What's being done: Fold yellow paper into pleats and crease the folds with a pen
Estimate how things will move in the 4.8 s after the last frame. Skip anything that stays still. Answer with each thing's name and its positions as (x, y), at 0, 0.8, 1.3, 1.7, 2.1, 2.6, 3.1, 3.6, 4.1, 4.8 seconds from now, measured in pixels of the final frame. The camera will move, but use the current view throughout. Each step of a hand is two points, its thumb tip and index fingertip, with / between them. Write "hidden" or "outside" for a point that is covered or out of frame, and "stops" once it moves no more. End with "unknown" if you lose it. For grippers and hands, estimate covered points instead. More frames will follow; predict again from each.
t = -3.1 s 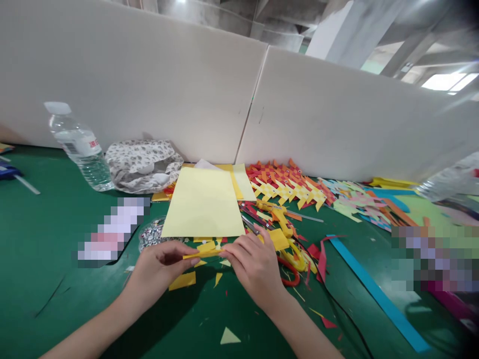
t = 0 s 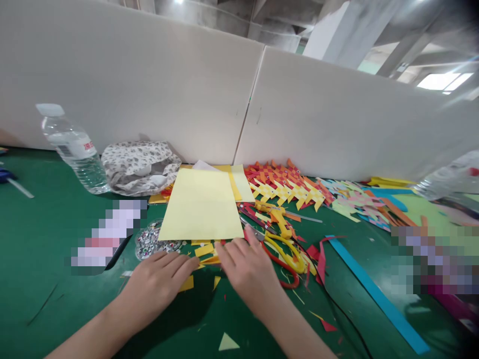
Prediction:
yellow pleated paper strip: (208, 260) (246, 266) (244, 271) (236, 272) (236, 266) (239, 268) (226, 264) (211, 260) (176, 285) (214, 262)
left hand: (185, 268)/(195, 263) (192, 270)/(202, 264) (193, 274)/(200, 278) (198, 275)/(202, 279) (195, 273)/(197, 281) (196, 272)/(201, 269) (189, 267)/(192, 271) (170, 271)/(192, 266) (178, 283)/(196, 280) (178, 269)/(194, 264)
right hand: (229, 253)/(220, 248) (212, 267)/(216, 270) (205, 278)/(210, 278) (209, 277)/(218, 282) (216, 271)/(221, 274) (213, 273)/(222, 278) (224, 262)/(232, 269) (222, 260)/(230, 263) (206, 282)/(213, 281) (232, 253)/(223, 248)

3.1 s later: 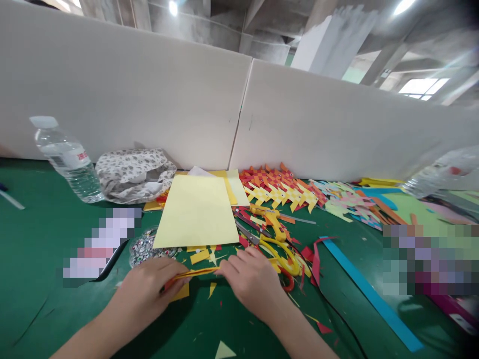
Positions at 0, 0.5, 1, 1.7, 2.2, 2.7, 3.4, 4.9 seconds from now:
yellow pleated paper strip: (220, 269) (206, 266) (171, 292) (209, 267) (228, 270) (232, 280) (225, 283) (203, 271)
left hand: (183, 274)/(187, 277) (165, 279)/(187, 273) (173, 290)/(191, 286) (172, 276)/(188, 271) (178, 278)/(190, 268) (186, 283)/(194, 282) (185, 283)/(199, 283) (173, 277)/(187, 272)
right hand: (218, 267)/(227, 273) (216, 265)/(224, 268) (200, 288)/(208, 287) (226, 257)/(218, 253) (215, 273)/(226, 273) (209, 282)/(214, 286) (198, 289)/(207, 289) (217, 269)/(216, 271)

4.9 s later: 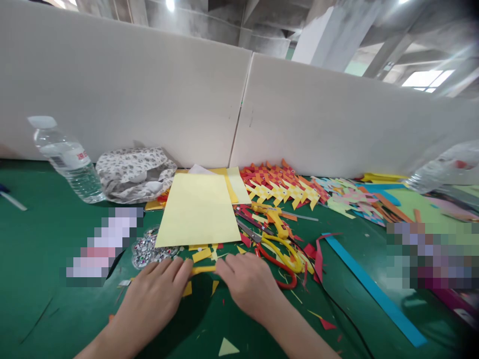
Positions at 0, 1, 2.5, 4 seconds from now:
yellow pleated paper strip: (206, 269) (209, 264) (233, 277) (236, 284)
left hand: (176, 276)/(190, 271) (172, 275)/(187, 270) (192, 279)/(193, 288) (191, 291)/(186, 307)
right hand: (220, 267)/(219, 270) (226, 256)/(219, 248) (209, 280)/(216, 286) (206, 292)/(212, 299)

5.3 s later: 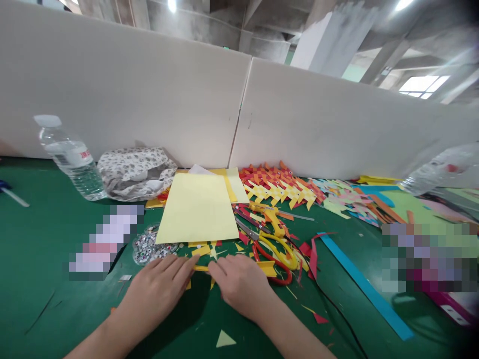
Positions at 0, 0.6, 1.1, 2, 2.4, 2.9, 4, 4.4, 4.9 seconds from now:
yellow pleated paper strip: (216, 270) (205, 263) (183, 276) (164, 278) (153, 294) (207, 263) (233, 269) (233, 275) (232, 272)
left hand: (185, 270)/(196, 259) (171, 268)/(186, 264) (171, 275)/(188, 271) (182, 272)/(191, 270) (181, 282)/(196, 281) (175, 270)/(193, 265) (194, 275)/(196, 274) (191, 273)/(188, 281) (193, 273)/(198, 270)
right hand: (216, 268)/(214, 269) (213, 263)/(219, 263) (204, 272)/(211, 269) (209, 273)/(220, 279) (203, 282)/(214, 285) (226, 253)/(222, 247) (214, 272)/(218, 268) (204, 279)/(212, 284) (215, 271)/(219, 277)

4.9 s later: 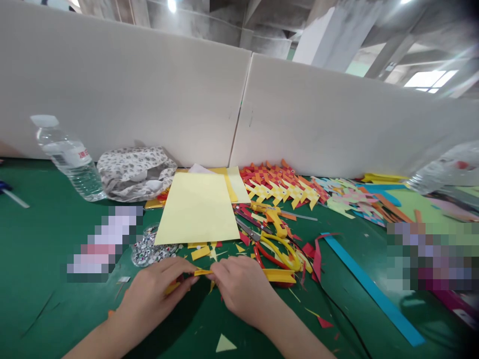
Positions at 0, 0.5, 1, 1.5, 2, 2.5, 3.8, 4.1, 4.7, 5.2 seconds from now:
yellow pleated paper strip: (232, 275) (230, 276) (233, 278) (232, 278) (231, 278) (225, 265) (205, 268) (188, 283) (161, 289) (151, 301)
left hand: (191, 276)/(196, 273) (186, 274)/(196, 276) (182, 275)/(192, 282) (186, 278)/(195, 276) (184, 278)/(195, 279) (185, 271)/(191, 270) (175, 269)/(194, 264) (179, 285)/(195, 283) (171, 284)/(190, 280) (181, 285)/(192, 290)
right hand: (214, 274)/(219, 280) (207, 282)/(212, 286) (213, 283)/(210, 286) (207, 278)/(213, 284) (213, 278)/(212, 285) (210, 269)/(222, 272) (219, 266)/(220, 266) (205, 280)/(207, 286) (207, 275)/(212, 274) (201, 284)/(206, 288)

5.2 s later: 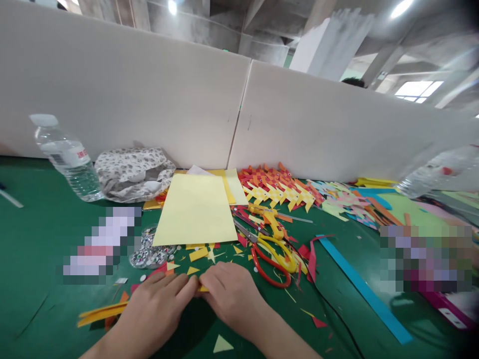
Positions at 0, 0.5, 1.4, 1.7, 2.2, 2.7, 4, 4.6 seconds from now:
yellow pleated paper strip: (150, 301) (206, 261) (237, 278) (231, 270) (227, 282) (217, 254) (212, 252) (207, 251)
left hand: (179, 285)/(190, 291) (172, 270)/(183, 272) (188, 275)/(189, 277) (184, 270)/(185, 266) (186, 279)/(194, 269) (177, 267)/(182, 265) (181, 258)/(173, 281) (177, 264)/(184, 247)
right hand: (199, 284)/(204, 289) (222, 254)/(216, 246) (207, 274)/(209, 279) (216, 265)/(215, 270) (210, 275)/(207, 282) (221, 256)/(233, 263) (238, 247)/(243, 234) (232, 249)/(230, 256)

